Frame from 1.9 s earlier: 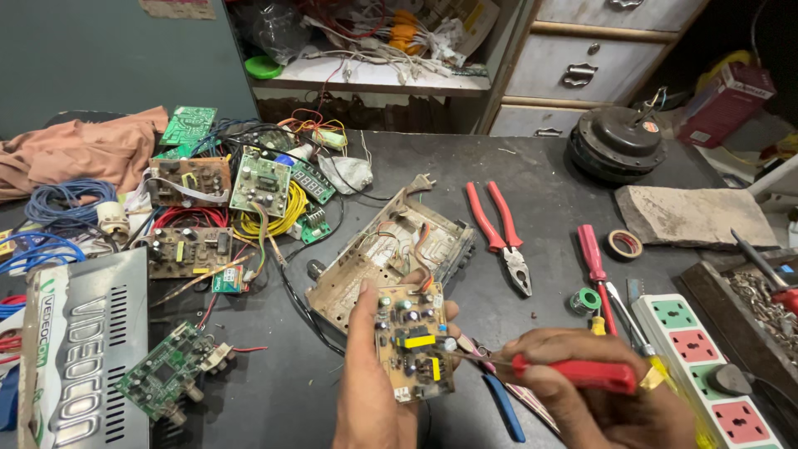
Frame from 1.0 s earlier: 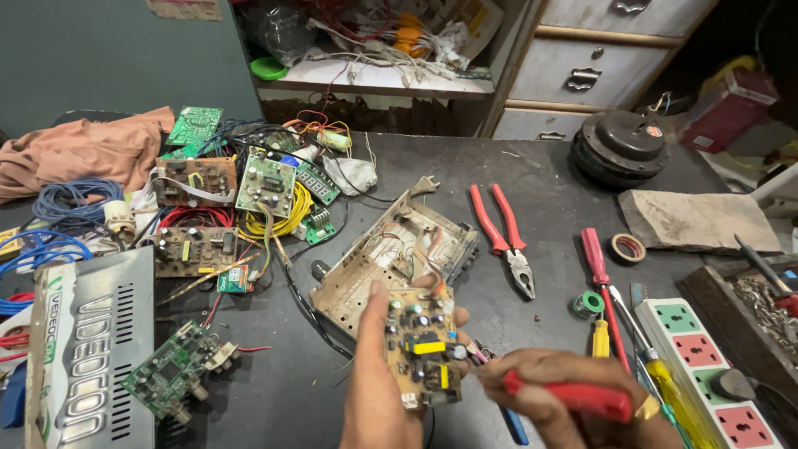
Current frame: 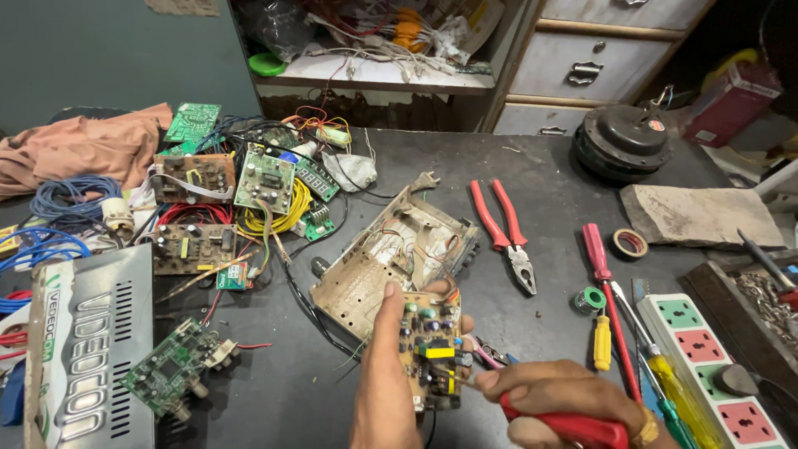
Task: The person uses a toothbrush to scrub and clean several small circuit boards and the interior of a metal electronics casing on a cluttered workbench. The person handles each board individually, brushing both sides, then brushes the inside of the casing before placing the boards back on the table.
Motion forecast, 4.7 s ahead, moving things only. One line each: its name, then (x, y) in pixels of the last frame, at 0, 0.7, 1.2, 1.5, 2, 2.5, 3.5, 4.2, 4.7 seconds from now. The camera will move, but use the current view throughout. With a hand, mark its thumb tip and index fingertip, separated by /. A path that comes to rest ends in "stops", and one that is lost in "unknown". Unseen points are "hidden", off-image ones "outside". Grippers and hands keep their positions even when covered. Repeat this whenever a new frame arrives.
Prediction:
brown circuit board with yellow transformers: (431, 350) (434, 352) (442, 358) (453, 362) (456, 368) (453, 368) (455, 371) (441, 371) (438, 368)
short red-handled screwdriver: (515, 404) (533, 369) (571, 362) (546, 385) (531, 380) (528, 419) (536, 407) (594, 330) (567, 369)
pink and white toothbrush: (494, 364) (494, 364) (494, 364) (494, 364) (494, 364) (494, 364) (494, 364) (494, 364) (524, 393)
left hand: (385, 286)/(444, 289) (388, 293)/(447, 290) (403, 295)/(462, 296) (413, 293)/(470, 305) (420, 294)/(472, 312) (416, 295)/(471, 312) (426, 298)/(473, 323) (410, 296)/(459, 320) (409, 298)/(460, 319)
right hand: (510, 428)/(517, 400) (543, 377)/(547, 356) (594, 364)/(586, 345) (536, 403)/(543, 376) (538, 397)/(549, 380) (507, 424)/(511, 399) (506, 403)/(520, 400) (578, 330)/(591, 330) (533, 443)/(551, 435)

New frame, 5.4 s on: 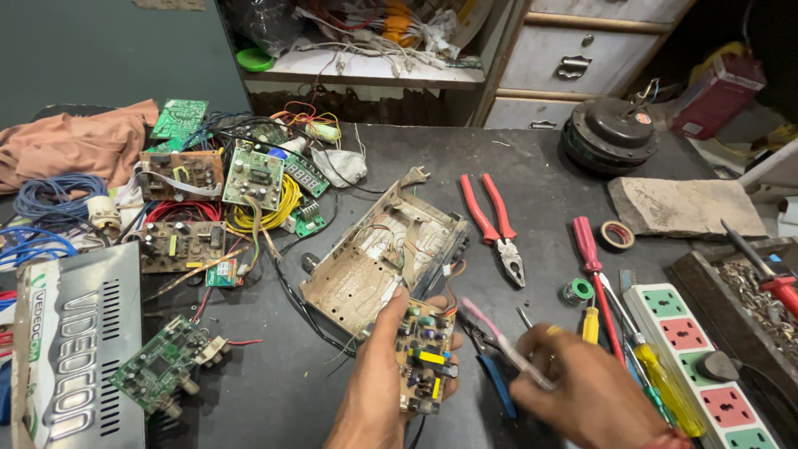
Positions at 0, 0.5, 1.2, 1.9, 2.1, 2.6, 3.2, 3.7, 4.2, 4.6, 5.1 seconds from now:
brown circuit board with yellow transformers: (428, 357) (422, 353) (417, 344) (405, 331) (402, 327) (394, 317) (402, 331) (413, 334) (424, 338) (422, 333) (416, 333)
pink and white toothbrush: (521, 363) (496, 372) (486, 402) (457, 401) (440, 397) (478, 383) (424, 419) (500, 411) (495, 363) (512, 359) (547, 359)
left hand: (397, 290)/(449, 307) (385, 289)/(440, 295) (371, 289)/(422, 287) (396, 303)/(405, 275) (376, 299)/(395, 271) (348, 285)/(389, 262) (353, 290)/(395, 277) (361, 288)/(414, 272) (383, 289)/(438, 275) (383, 288)/(435, 272) (367, 286)/(427, 270)
right hand: (525, 389)/(530, 356) (512, 411)/(497, 379) (528, 434)/(527, 417) (479, 436)/(467, 409) (452, 429)/(442, 401) (515, 437)/(500, 399) (510, 422)/(489, 387) (573, 444)/(532, 411) (524, 388)/(495, 349) (543, 400)/(516, 363) (566, 384)/(543, 357)

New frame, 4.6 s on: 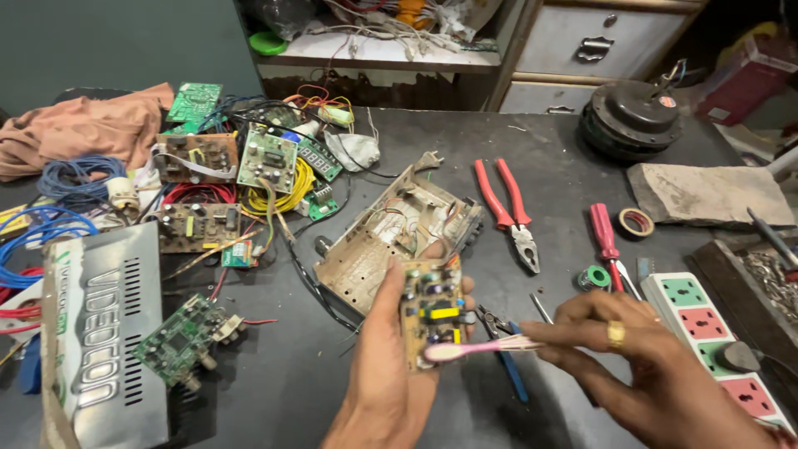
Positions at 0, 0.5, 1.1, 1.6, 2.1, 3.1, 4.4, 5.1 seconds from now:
brown circuit board with yellow transformers: (434, 313) (427, 313) (429, 311) (407, 308) (411, 312) (391, 308) (397, 297) (398, 308)
pink and white toothbrush: (524, 340) (560, 340) (546, 342) (496, 356) (486, 372) (458, 391) (489, 355) (517, 333)
left hand: (395, 268)/(447, 253) (379, 266)/(439, 250) (379, 264)/(441, 251) (353, 275)/(397, 241) (353, 285)/(382, 250) (348, 278)/(378, 241) (340, 272)/(384, 239) (341, 268)/(393, 237)
right hand: (554, 382)/(528, 344) (579, 365)/(556, 338) (583, 368)/(559, 341) (520, 388)/(522, 363) (503, 398)/(512, 383) (495, 428)/(485, 411) (499, 396)/(497, 365) (542, 358)/(540, 331)

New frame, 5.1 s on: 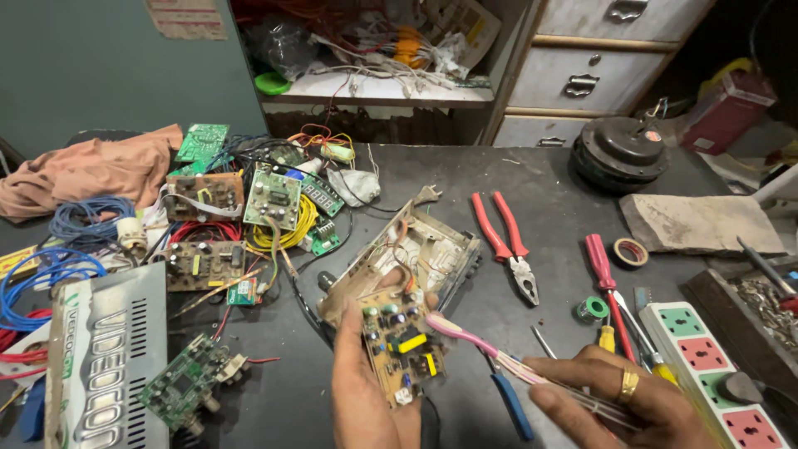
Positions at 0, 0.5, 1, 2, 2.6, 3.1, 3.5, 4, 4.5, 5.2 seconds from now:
brown circuit board with yellow transformers: (403, 345) (444, 359) (439, 367) (448, 373) (453, 382) (466, 392) (468, 403) (467, 387) (438, 347) (456, 360)
pink and white toothbrush: (520, 369) (547, 349) (552, 356) (553, 348) (560, 350) (586, 364) (561, 371) (569, 364) (463, 423) (463, 404)
left hand: (347, 306)/(397, 275) (397, 303)/(455, 298) (392, 302)/(453, 303) (441, 343)/(454, 332) (445, 373)/(441, 324) (446, 348)/(461, 346) (456, 351)/(479, 364) (433, 330)/(459, 359) (399, 314)/(437, 302) (407, 322)/(434, 297)
right hand: (546, 395)/(543, 367) (563, 378)/(544, 345) (577, 377)/(563, 349) (571, 377)/(561, 360) (588, 371)/(567, 353) (590, 378)/(575, 364) (586, 389)/(568, 375) (590, 388)/(574, 380) (490, 421)/(497, 416) (455, 430)/(464, 420)

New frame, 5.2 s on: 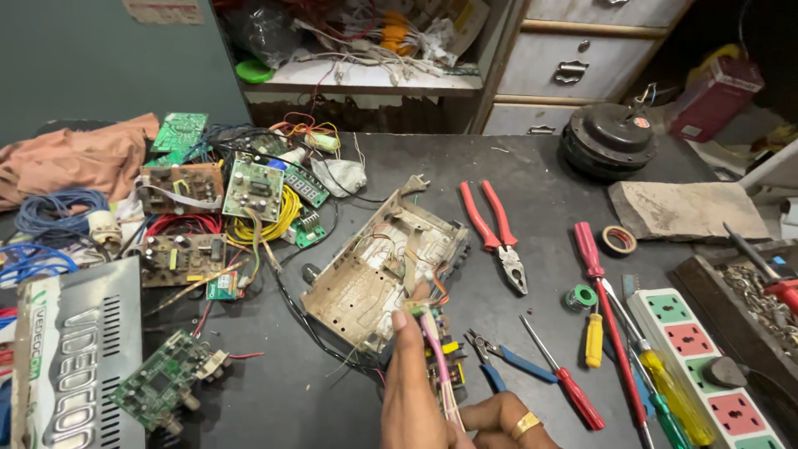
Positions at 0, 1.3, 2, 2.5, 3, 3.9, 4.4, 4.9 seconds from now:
brown circuit board with yellow transformers: (441, 352) (404, 337) (421, 344) (472, 314) (488, 356) (462, 330) (442, 331) (432, 347)
pink and white toothbrush: (449, 397) (508, 412) (507, 380) (523, 377) (541, 373) (541, 373) (541, 373) (551, 358)
left hand: (391, 316)/(419, 289) (352, 305)/(399, 279) (365, 297)/(432, 284) (358, 295)/(402, 277) (332, 289)/(371, 282) (423, 302)/(419, 281) (418, 299)/(423, 290) (419, 303)/(420, 290)
right hand: (444, 422)/(453, 412) (533, 439)/(538, 419) (500, 363)/(495, 356) (528, 344)/(514, 347) (526, 350)/(525, 357) (515, 336)/(500, 341) (517, 349)/(528, 360) (561, 397)/(572, 384)

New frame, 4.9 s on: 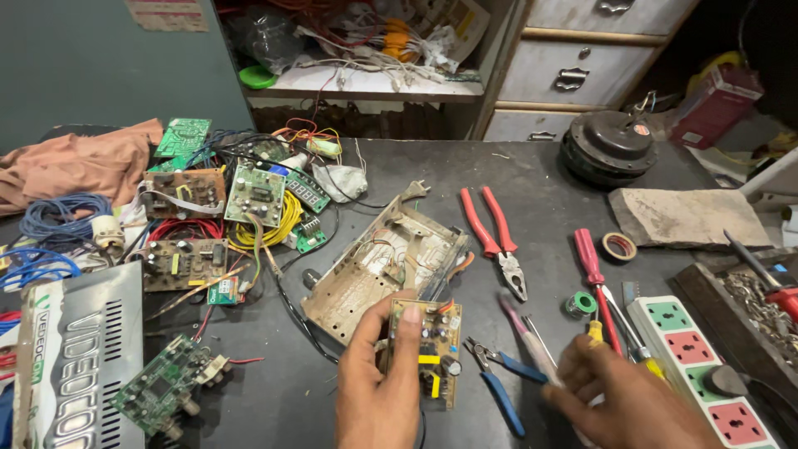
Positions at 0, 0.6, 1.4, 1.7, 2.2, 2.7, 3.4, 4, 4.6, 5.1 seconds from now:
brown circuit board with yellow transformers: (426, 353) (407, 349) (421, 358) (424, 371) (421, 361) (418, 355) (423, 372) (415, 359) (413, 358) (409, 355)
pink and white toothbrush: (544, 364) (542, 337) (536, 354) (543, 338) (542, 351) (528, 379) (527, 383) (528, 358) (526, 378) (515, 386)
left hand: (413, 309)/(414, 295) (389, 307)/(387, 291) (405, 309)/(414, 296) (411, 317)/(417, 302) (401, 308)/(408, 294) (396, 306)/(400, 296) (403, 313)/(404, 304) (398, 311)/(401, 297) (388, 310)/(396, 299) (383, 305)/(391, 301)
right hand: (554, 403)/(565, 389) (565, 353)/(562, 351) (553, 364)/(554, 368) (563, 348)/(561, 346) (552, 358)/(562, 368) (547, 374)/(571, 387) (541, 384)/(566, 394) (556, 366)/(562, 373) (540, 382)/(571, 397) (530, 399)/(541, 400)

